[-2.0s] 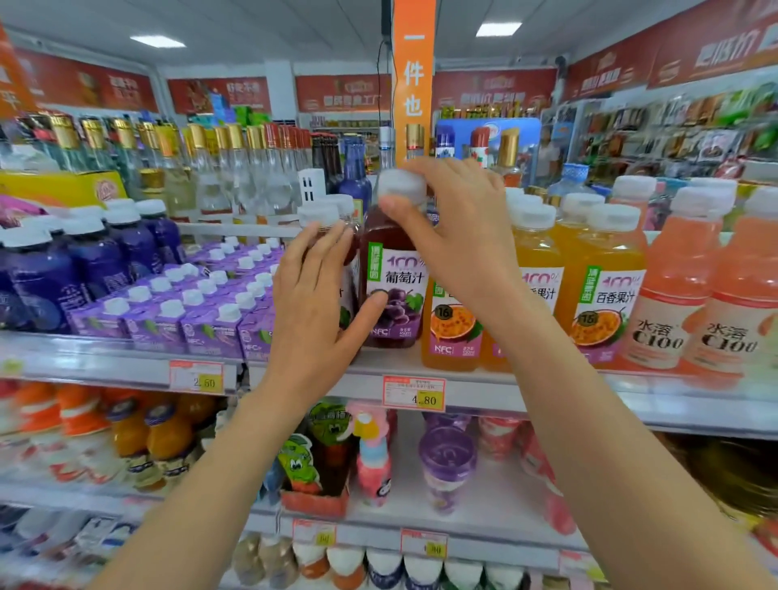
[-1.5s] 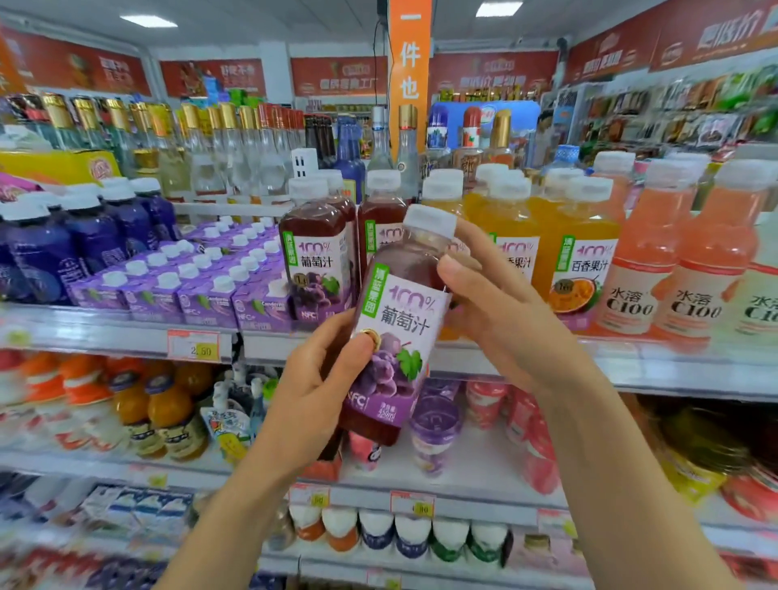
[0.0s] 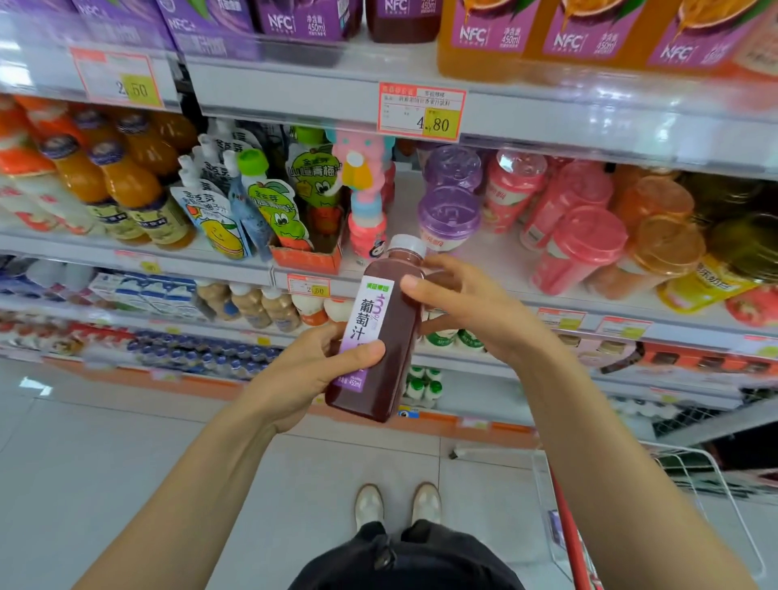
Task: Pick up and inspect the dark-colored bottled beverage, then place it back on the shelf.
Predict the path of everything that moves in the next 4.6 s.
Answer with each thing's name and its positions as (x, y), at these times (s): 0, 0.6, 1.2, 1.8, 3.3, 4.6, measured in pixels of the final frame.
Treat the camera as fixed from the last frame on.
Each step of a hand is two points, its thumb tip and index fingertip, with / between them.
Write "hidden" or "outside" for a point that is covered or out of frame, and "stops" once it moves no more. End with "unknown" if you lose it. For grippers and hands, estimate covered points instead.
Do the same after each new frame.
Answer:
dark grape juice bottle: (378, 335) (380, 337) (410, 314) (416, 309) outside outside
left hand: (380, 349)/(386, 332) (365, 314)/(379, 314) (413, 363)/(391, 311) (432, 376)/(416, 328) outside outside
right hand: (402, 282)/(405, 261) (407, 327)/(393, 300) (425, 298)/(431, 266) (450, 285)/(439, 233) outside outside

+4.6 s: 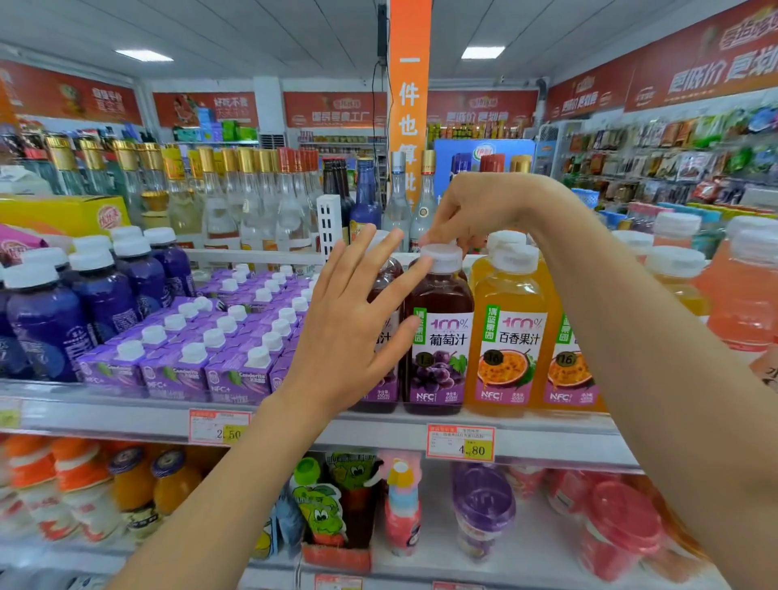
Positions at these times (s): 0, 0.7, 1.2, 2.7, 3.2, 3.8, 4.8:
dark grape juice bottle: hidden (458, 210) (464, 185) outside outside outside outside
left hand: (411, 304)/(420, 252) (407, 303)/(419, 253) (373, 234)/(333, 176) outside outside outside outside
right hand: (417, 239)/(435, 249) (503, 142)/(510, 163) (594, 146)/(575, 164) (469, 569)/(441, 546) (462, 550)/(480, 539) outside outside/(465, 569)

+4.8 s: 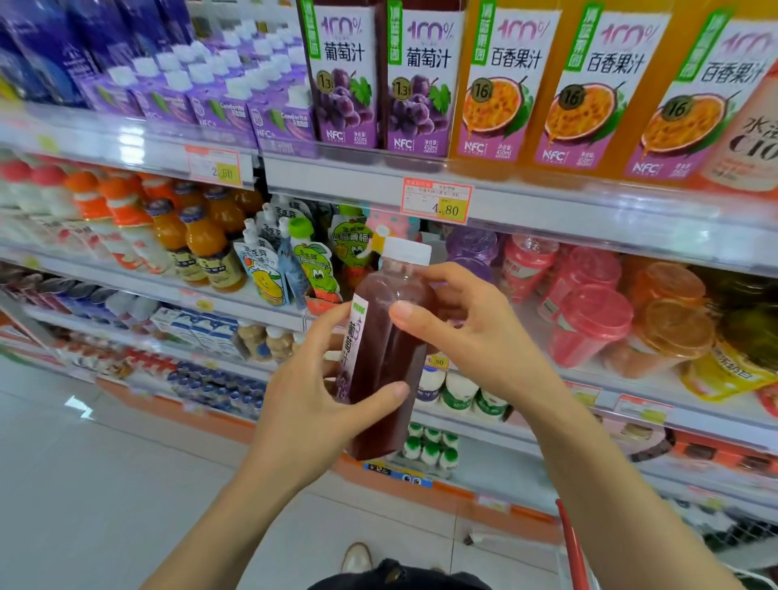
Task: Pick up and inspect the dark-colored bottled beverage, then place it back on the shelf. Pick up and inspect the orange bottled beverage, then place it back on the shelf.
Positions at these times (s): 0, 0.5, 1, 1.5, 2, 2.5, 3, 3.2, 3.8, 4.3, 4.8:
dark grape juice bottle: (385, 353) (403, 313) (402, 18) outside outside outside outside hidden hidden hidden hidden
orange passion fruit juice bottle: (504, 79) (504, 79) (504, 79) (504, 79) (504, 79) (504, 79) (504, 79) (514, 77) outside (564, 291) (512, 379)
left hand: (415, 396)/(369, 298) (382, 356)/(386, 296) (373, 98)/outside outside outside outside outside outside outside (593, 283)/(578, 229) (591, 462)/(540, 360)
right hand: (393, 301)/(400, 280) (415, 200)/(406, 184) outside unknown

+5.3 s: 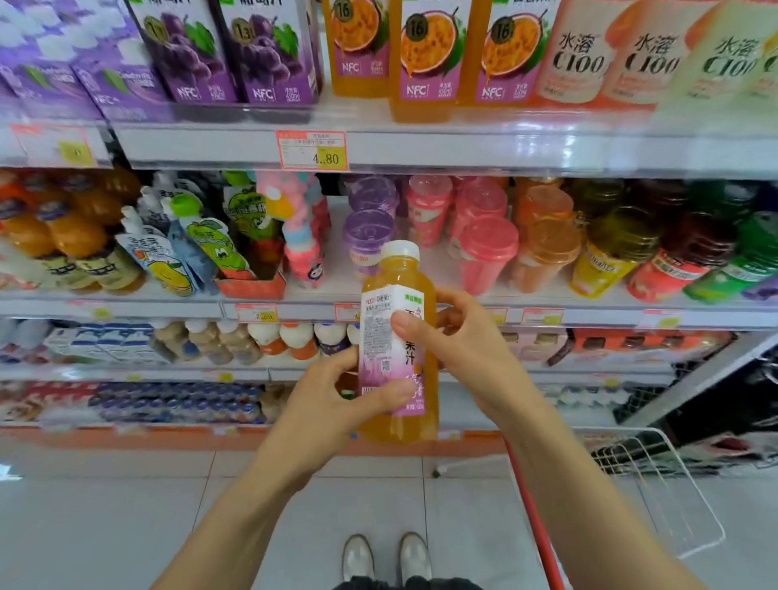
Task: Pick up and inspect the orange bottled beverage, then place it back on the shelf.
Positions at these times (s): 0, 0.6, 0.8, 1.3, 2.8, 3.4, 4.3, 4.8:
orange passion fruit juice bottle: (399, 347) (402, 365) (391, 363) (408, 357) (363, 110) outside (352, 18) (352, 18)
left hand: (415, 388)/(407, 352) (385, 396)/(389, 354) (370, 367)/(385, 351) (410, 413)/(383, 338) (354, 174)/(314, 89) outside outside outside
right hand: (389, 316)/(409, 295) (422, 321)/(418, 329) (421, 358)/(423, 305) (441, 340)/(430, 328) outside outside outside outside

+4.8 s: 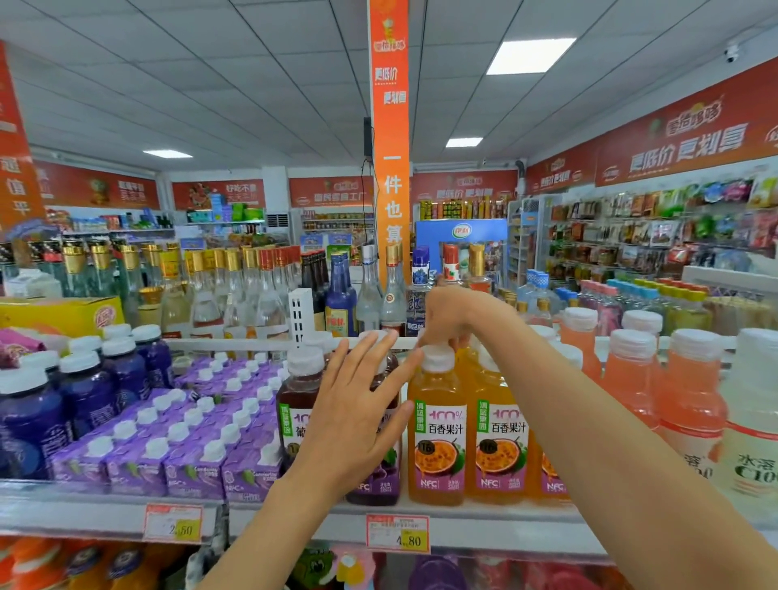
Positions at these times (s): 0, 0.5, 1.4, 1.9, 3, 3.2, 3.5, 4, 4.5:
orange passion fruit juice bottle: hidden (443, 323) (449, 417) outside outside outside outside outside outside
left hand: (410, 392)/(417, 345) (411, 382)/(419, 343) (374, 406)/(355, 385) outside outside outside outside outside outside
right hand: (419, 341)/(440, 331) (433, 275)/(454, 283) (534, 456)/(505, 340) outside/(488, 558) outside outside outside outside outside

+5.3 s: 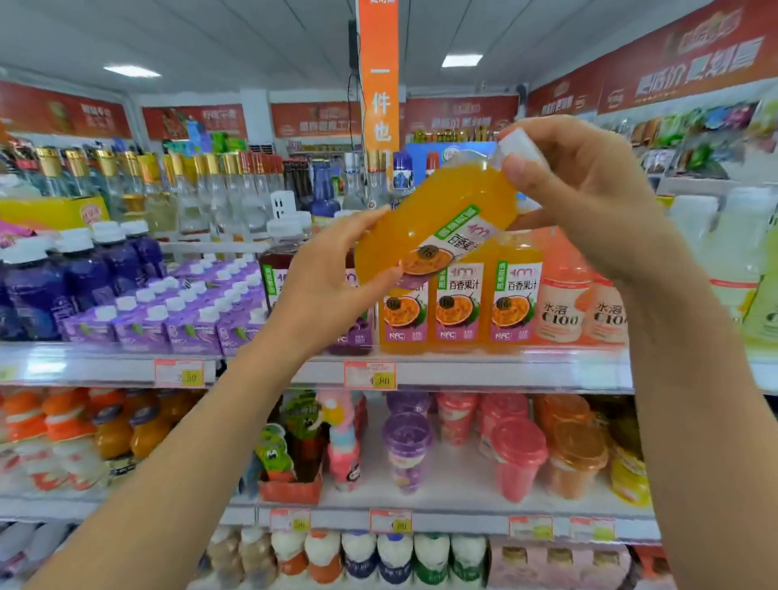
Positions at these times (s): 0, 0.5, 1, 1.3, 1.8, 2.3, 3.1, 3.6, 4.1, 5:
orange passion fruit juice bottle: (440, 221) (448, 150) (413, 185) (395, 216) hidden hidden hidden hidden hidden hidden
orange passion fruit juice bottle: (457, 302) (457, 302) (457, 302) (457, 302) (457, 302) (471, 260) (483, 489) (466, 540) (470, 553) (482, 555)
left hand: (400, 270)/(388, 207) (391, 221)/(362, 147) (387, 226)/(377, 182) (389, 231)/(387, 198) (414, 249)/(411, 207) (421, 244)/(413, 203) (454, 471)/(470, 467) (468, 584)/(480, 567) outside/(469, 565) outside/(455, 518)
right hand: (505, 157)/(498, 144) (525, 94)/(508, 110) (404, 128)/(418, 116) (371, 197)/(388, 196) (429, 191)/(442, 183) (464, 203)/(477, 178) (506, 457)/(473, 435) (494, 526)/(479, 496) (489, 532)/(497, 508) (486, 540)/(498, 508)

